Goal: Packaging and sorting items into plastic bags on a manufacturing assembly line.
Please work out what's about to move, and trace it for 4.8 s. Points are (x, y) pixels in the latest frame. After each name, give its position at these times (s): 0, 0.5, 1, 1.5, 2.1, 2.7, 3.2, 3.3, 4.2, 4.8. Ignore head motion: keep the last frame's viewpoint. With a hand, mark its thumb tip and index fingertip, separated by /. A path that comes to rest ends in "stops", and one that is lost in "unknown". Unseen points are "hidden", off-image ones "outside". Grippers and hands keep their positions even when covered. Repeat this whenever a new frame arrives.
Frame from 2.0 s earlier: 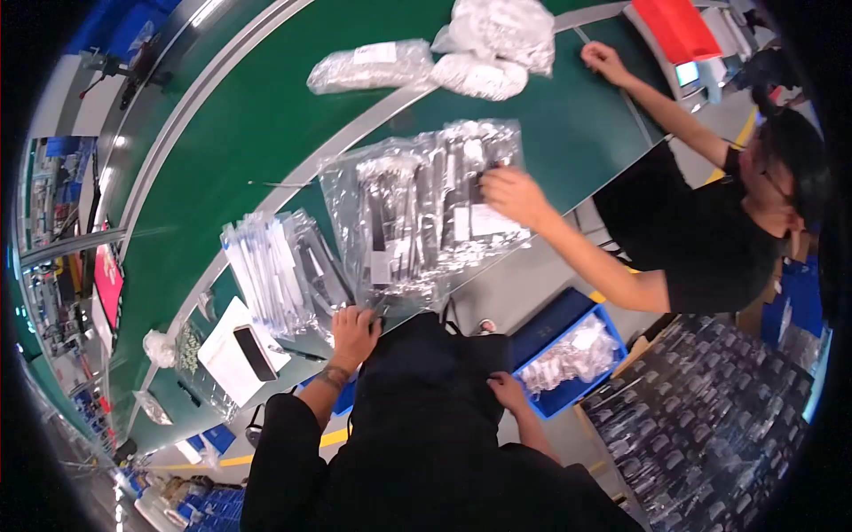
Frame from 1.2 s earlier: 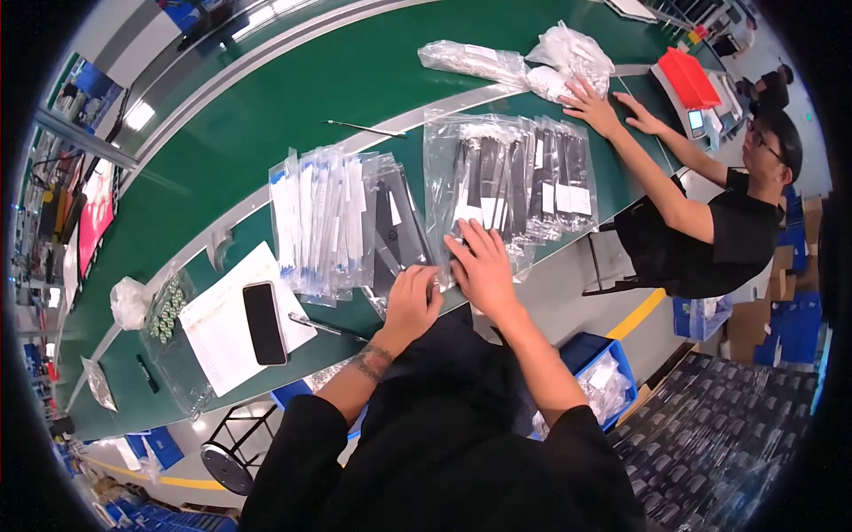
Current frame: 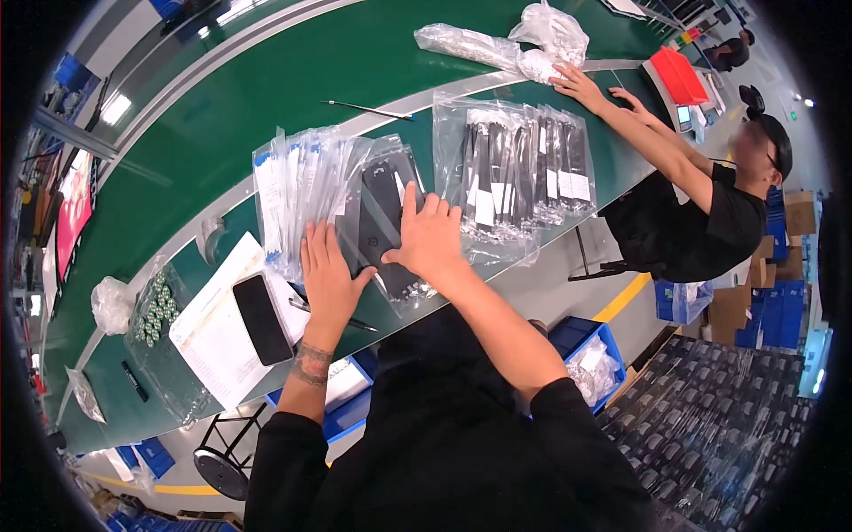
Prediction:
stack of bagged black strips: (390, 219) (386, 226) (429, 223) (428, 221) (408, 244) (556, 266) (559, 277) (559, 279) (403, 249) (403, 254)
left hand: (369, 270)/(331, 226) (355, 260)/(331, 228) (340, 244)/(337, 220) (370, 237)/(378, 219) (416, 257)/(418, 243) (560, 282)/(570, 280) (560, 292)/(563, 280) (560, 294)/(562, 281) (411, 263)/(398, 247) (374, 271)/(384, 264)
right hand: (385, 258)/(416, 186) (382, 260)/(414, 211) (429, 232)/(448, 203) (444, 241)/(441, 207) (427, 268)/(450, 243) (580, 287)/(585, 280) (584, 295)/(591, 283) (582, 297)/(589, 284) (431, 263)/(437, 266) (455, 240)/(475, 193)

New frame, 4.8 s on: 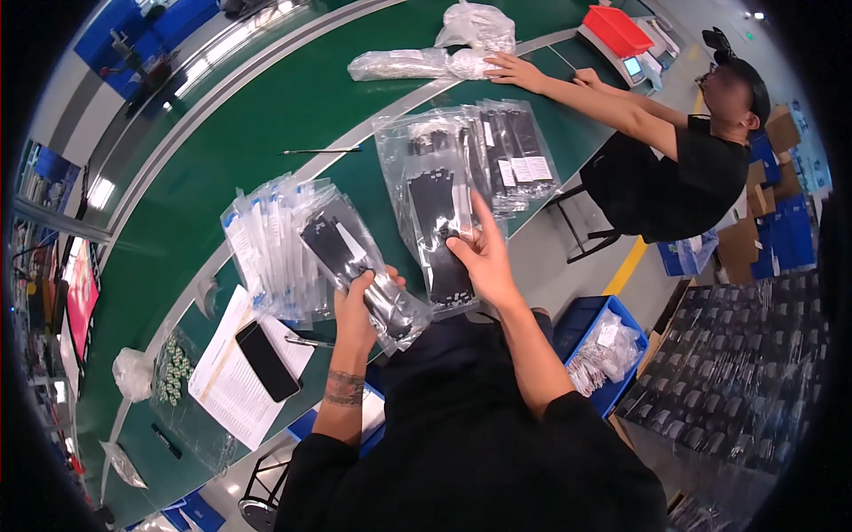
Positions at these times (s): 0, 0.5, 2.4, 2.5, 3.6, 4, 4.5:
stack of bagged black strips: (399, 255) (404, 256) (387, 288) (387, 287) (387, 292) (390, 295) (404, 285)
left hand: (371, 273)/(381, 265) (418, 283)/(411, 260) (379, 306)/(363, 282) (379, 306)/(363, 281) (381, 309)/(366, 284) (378, 306)/(367, 285) (399, 300)/(390, 281)
right hand: (451, 241)/(471, 194) (411, 273)/(424, 236) (406, 288)/(405, 280) (405, 289)/(405, 280) (423, 280)/(415, 274) (464, 256)/(461, 241) (438, 288)/(443, 282)

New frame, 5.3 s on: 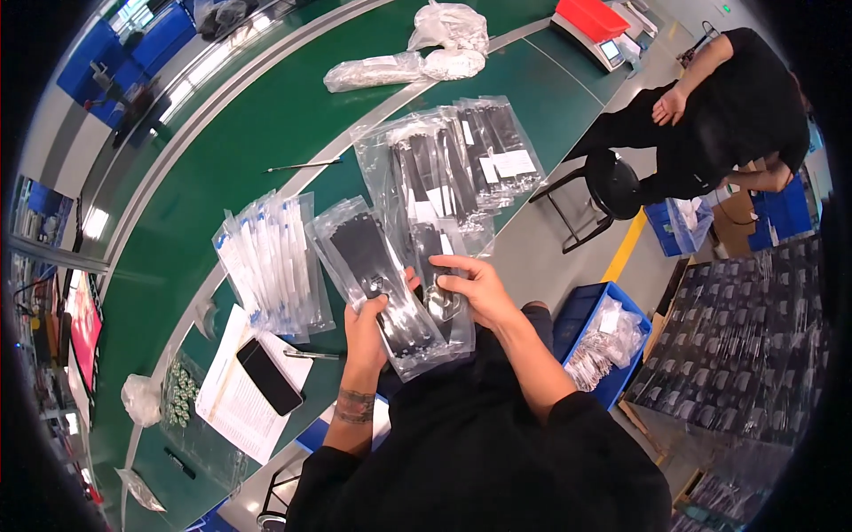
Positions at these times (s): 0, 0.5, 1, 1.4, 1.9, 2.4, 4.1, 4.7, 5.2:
stack of bagged black strips: (393, 286) (397, 280) (400, 277) (402, 274) (402, 284) (401, 285) (487, 273) (488, 275) (486, 280)
left hand: (383, 300)/(389, 268) (401, 301)/(391, 277) (405, 302)/(388, 279) (401, 301)/(386, 277) (396, 296)/(387, 277) (396, 294)/(385, 279) (375, 300)/(390, 288) (372, 302)/(389, 292) unknown
right hand: (441, 280)/(431, 262) (411, 295)/(415, 267) (423, 285)/(435, 291) (421, 292)/(432, 288) (446, 268)/(448, 237) (417, 300)/(425, 282) (502, 254)/(496, 279) (505, 270)/(496, 290) (505, 280)/(499, 302)

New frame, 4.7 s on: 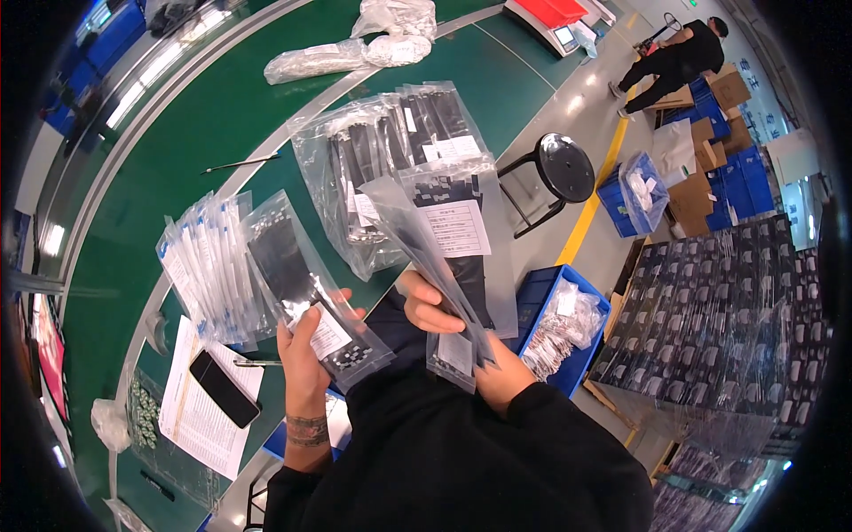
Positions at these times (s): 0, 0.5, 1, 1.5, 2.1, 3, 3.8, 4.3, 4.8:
stack of bagged black strips: (433, 269) (431, 275) (428, 278) (427, 275) (424, 273) (361, 278) (350, 282) (382, 275) (362, 310)
right hand: (451, 263)/(441, 285) (450, 275)/(446, 298) (454, 275)/(452, 304) (438, 275)/(424, 297) (436, 278)/(419, 301) (395, 271)/(400, 226) (365, 289)/(383, 278) (407, 251)/(428, 198) (369, 307)/(358, 300)

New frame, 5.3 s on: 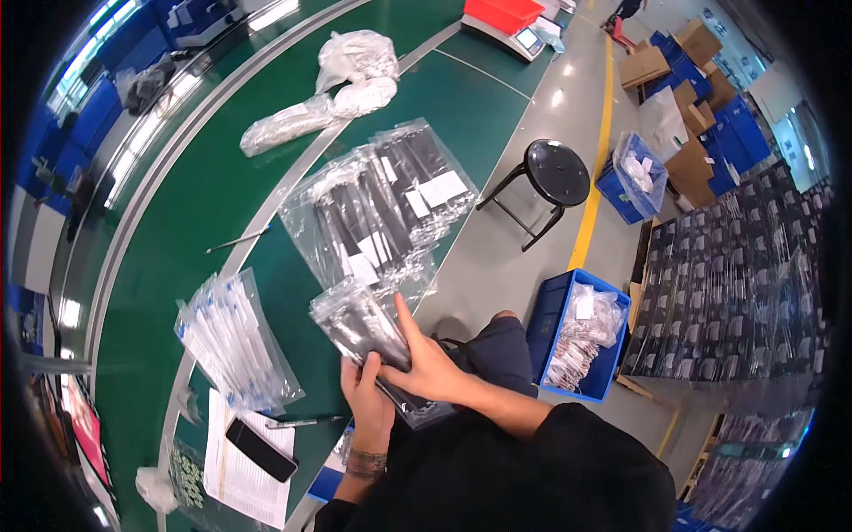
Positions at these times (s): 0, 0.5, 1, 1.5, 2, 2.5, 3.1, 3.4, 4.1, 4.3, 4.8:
stack of bagged black strips: (379, 348) (480, 132) (463, 108) stops
labeled bags of black strips: (430, 168) (430, 168) (430, 168) (386, 203) (335, 271) (365, 248) (315, 340) (320, 338) (309, 334) (307, 362) (306, 367)
clear bag of black strips: hidden hidden hidden hidden hidden hidden (361, 245) (381, 240) (331, 304) (323, 321) (326, 330)
clear bag of black strips: hidden hidden hidden hidden hidden hidden (331, 259) (331, 259) (346, 256) (353, 254) (385, 242)
left hand: (371, 354)/(359, 332) (379, 324)/(374, 299) (332, 340)/(328, 328) (349, 259)/(339, 257) (330, 265)/(332, 264) (327, 313)/(308, 303) (307, 329)/(318, 323) (309, 327)/(321, 318) (305, 323)/(321, 308) (294, 349)/(307, 329) (295, 359)/(309, 335)
right hand: (383, 370)/(397, 296) (491, 174)/(500, 147) (456, 132)/(461, 121) (379, 230)/(395, 198) (344, 284)/(348, 254) (377, 245)/(381, 244) (367, 262)/(385, 234) (389, 242)/(400, 237) (370, 266)/(387, 238) (361, 268)/(393, 227) (397, 248)/(406, 234)

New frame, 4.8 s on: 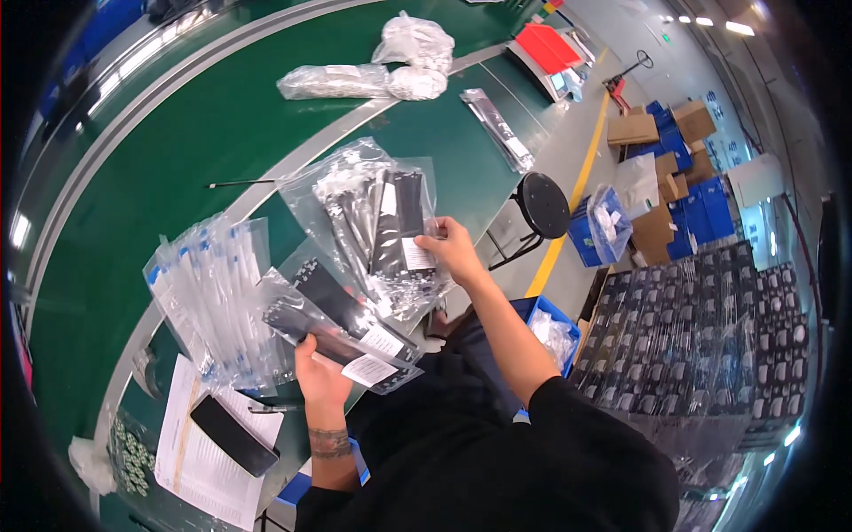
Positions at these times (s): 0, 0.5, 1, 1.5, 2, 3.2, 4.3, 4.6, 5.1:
labeled bags of black strips: (335, 343) (340, 346) (362, 338) (361, 335) (339, 331) (379, 267) (497, 133) stops
clear bag of black strips: (414, 229) (446, 235) (463, 266) (439, 277) hidden hidden hidden hidden hidden
clear bag of black strips: hidden hidden hidden hidden hidden (419, 228) (419, 228) (414, 223) (367, 305)
left hand: (306, 333)/(326, 308) (318, 341)/(332, 317) (349, 328)/(357, 315) (352, 330)/(343, 305) (327, 335)/(329, 331) (386, 281)/(379, 263) (355, 313)/(349, 300) (357, 317)/(355, 305) (355, 307)/(366, 294)
right hand: (417, 238)/(426, 227) (455, 257)/(463, 225) (471, 284)/(481, 237) (450, 313)/(452, 259) (388, 245)/(420, 218) (408, 316)/(410, 283) (421, 221)/(431, 210) (399, 237)/(417, 213) (386, 315)/(383, 295)

